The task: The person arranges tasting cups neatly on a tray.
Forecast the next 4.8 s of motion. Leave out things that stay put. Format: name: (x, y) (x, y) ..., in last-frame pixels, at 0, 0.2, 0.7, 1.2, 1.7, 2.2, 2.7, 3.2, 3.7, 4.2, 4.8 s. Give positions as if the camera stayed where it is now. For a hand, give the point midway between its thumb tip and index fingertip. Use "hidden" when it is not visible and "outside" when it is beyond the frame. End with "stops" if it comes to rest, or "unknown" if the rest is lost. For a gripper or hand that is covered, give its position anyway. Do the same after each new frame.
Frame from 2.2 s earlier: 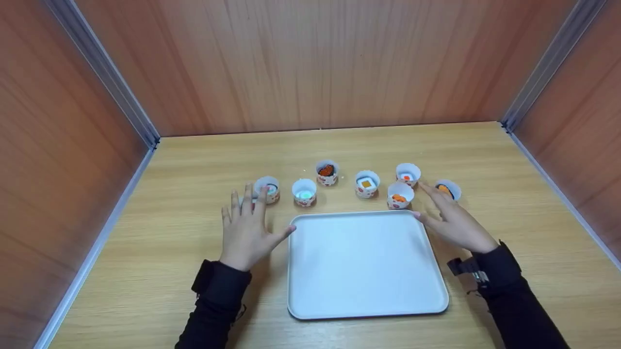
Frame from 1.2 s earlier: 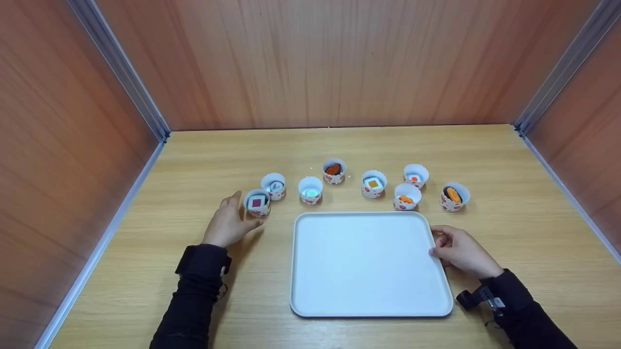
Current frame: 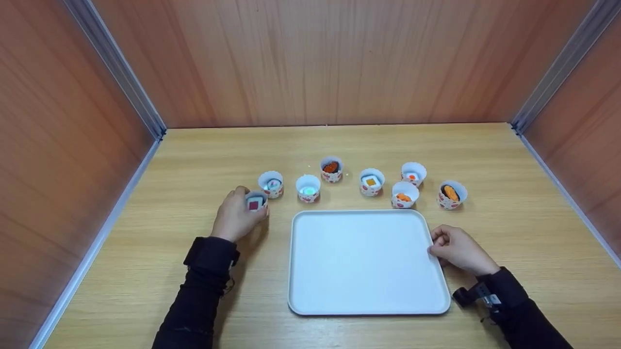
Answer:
paper cup with red-centered square sushi: (255, 203) (267, 203) (309, 216) (313, 222) stops
paper cup with pink-and-white sushi roll: (272, 184) (272, 184) (272, 184) (272, 184) (272, 184) (272, 184) (272, 184) (274, 184) (277, 187) (287, 185) (343, 202)
left hand: (254, 201) (267, 200) (308, 215) (313, 219) (314, 218) (312, 213) (279, 172) (273, 181) (275, 186) (283, 184) (343, 200)

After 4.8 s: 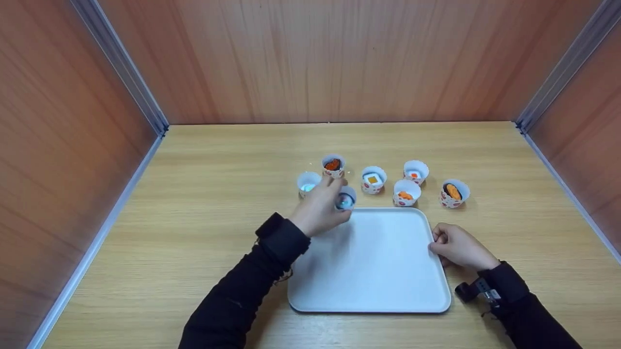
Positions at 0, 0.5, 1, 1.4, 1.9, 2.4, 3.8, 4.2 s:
paper cup with pink-and-white sushi roll: (344, 200) (355, 217) stops
paper cup with green-centered sushi roll: (309, 184) (309, 184) (309, 184) (309, 184) (309, 184) (309, 184) (307, 181) (327, 185)
left hand: (345, 197) (356, 216) (355, 217) (356, 215) (341, 178) (309, 169) (308, 178) (325, 183)
right hand: (427, 246) (427, 246) (427, 246) (427, 246) (428, 246) (427, 246) (425, 245) (424, 229)

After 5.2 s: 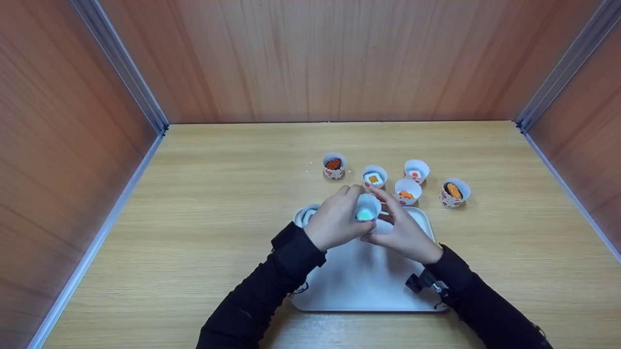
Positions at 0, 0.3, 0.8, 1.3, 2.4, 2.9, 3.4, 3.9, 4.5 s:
paper cup with green-centered sushi roll: (367, 208) (366, 212) (379, 204) (389, 206) (383, 218) stops
left hand: (366, 207) (366, 211) (340, 201) (293, 227) (291, 243) stops
right hand: (361, 212) (357, 212) (368, 204) (379, 206) (377, 215) (392, 203) (430, 179) (448, 186) (449, 188)

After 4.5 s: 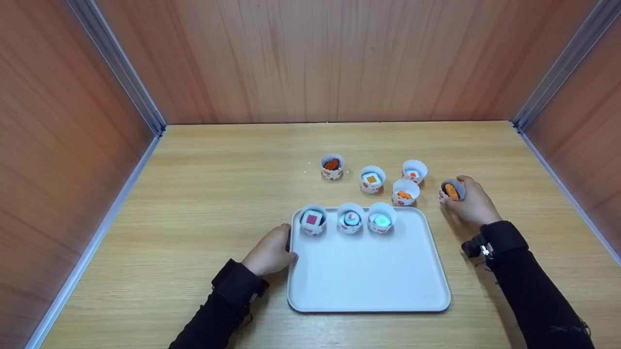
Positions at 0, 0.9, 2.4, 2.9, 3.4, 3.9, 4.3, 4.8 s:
paper cup with orange-topped seaweed sushi: (452, 192) (446, 197) (412, 222) stops
right hand: (447, 188) (439, 195) (406, 216) (426, 170) (411, 170) (407, 173) (415, 173) (412, 168)

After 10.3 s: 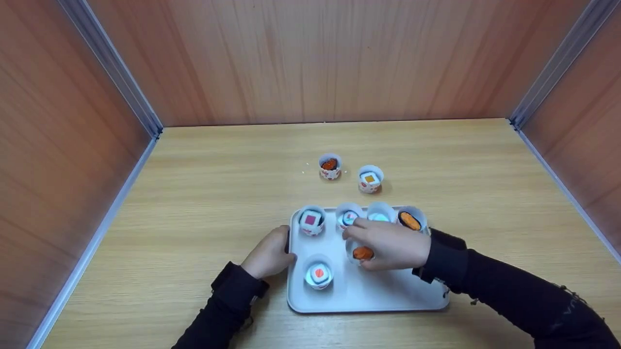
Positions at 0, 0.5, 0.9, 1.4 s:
paper cup with orange salmon sushi: (362, 252) (359, 267) stops
right hand: (347, 252) (345, 270) (343, 270) (349, 205)

